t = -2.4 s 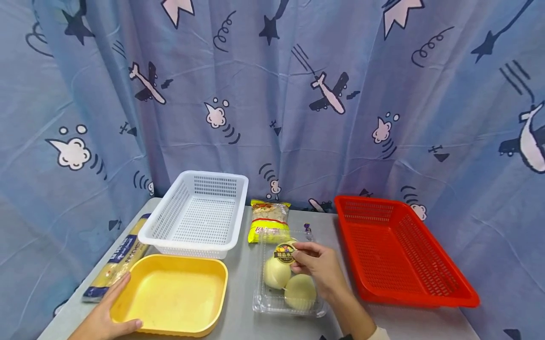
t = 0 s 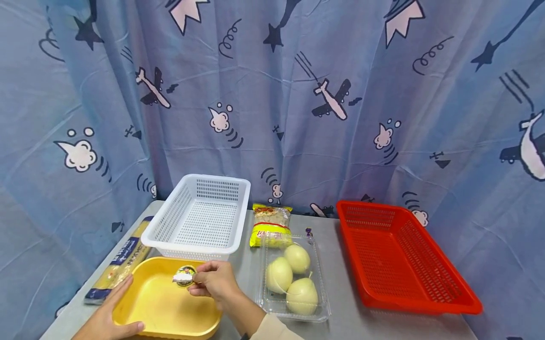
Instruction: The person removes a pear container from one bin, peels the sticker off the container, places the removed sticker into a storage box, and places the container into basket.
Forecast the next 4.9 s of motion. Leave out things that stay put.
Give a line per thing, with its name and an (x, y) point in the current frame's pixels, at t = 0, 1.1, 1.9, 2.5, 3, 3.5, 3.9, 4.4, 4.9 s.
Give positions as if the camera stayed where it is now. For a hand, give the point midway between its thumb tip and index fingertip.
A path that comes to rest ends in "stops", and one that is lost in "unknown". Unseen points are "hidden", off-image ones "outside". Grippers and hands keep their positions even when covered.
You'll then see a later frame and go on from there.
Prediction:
round black and gold sticker: (185, 276) (174, 291) (176, 296) stops
right hand: (204, 274) (191, 289) (192, 291) (196, 292) (192, 288) (193, 283) (201, 281) (217, 278) (248, 271)

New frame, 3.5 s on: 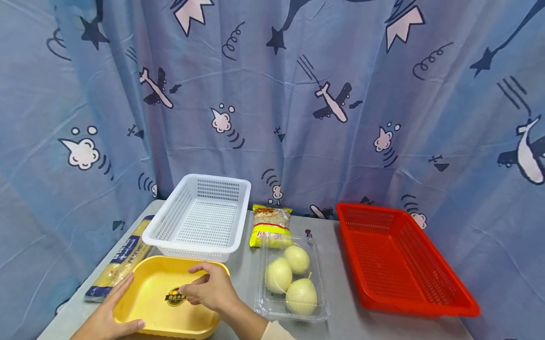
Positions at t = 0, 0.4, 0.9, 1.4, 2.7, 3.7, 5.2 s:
right hand: (194, 281) (201, 279) (218, 276) (248, 270) (324, 249) (323, 262) (317, 267)

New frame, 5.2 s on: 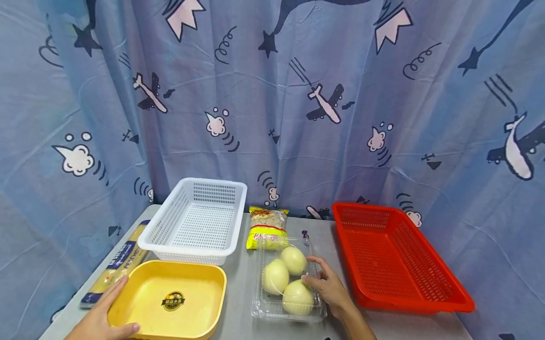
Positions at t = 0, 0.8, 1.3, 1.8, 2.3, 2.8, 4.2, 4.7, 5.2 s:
left hand: (144, 296) (163, 274) (181, 268) (210, 261) (240, 261) (260, 264) (281, 268) stops

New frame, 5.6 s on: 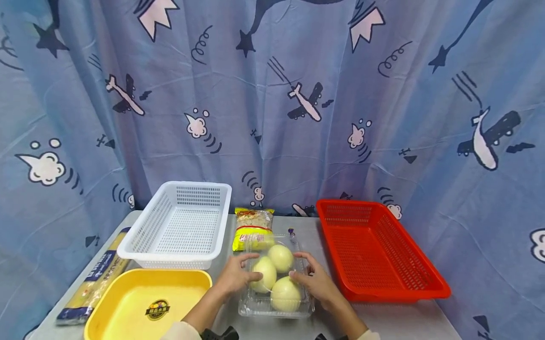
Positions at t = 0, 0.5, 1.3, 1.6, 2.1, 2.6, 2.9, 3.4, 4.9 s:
clear plastic container of pears: (276, 276) (276, 262) (261, 232) (250, 221) (232, 206) (210, 198) (201, 197) (195, 200) (187, 228)
left hand: (271, 266) (272, 251) (255, 221) (244, 210) (223, 194) (204, 187) (195, 188) (189, 192) (179, 220)
right hand: (301, 262) (303, 250) (290, 224) (280, 212) (260, 196) (237, 189) (228, 189) (221, 195) (206, 215)

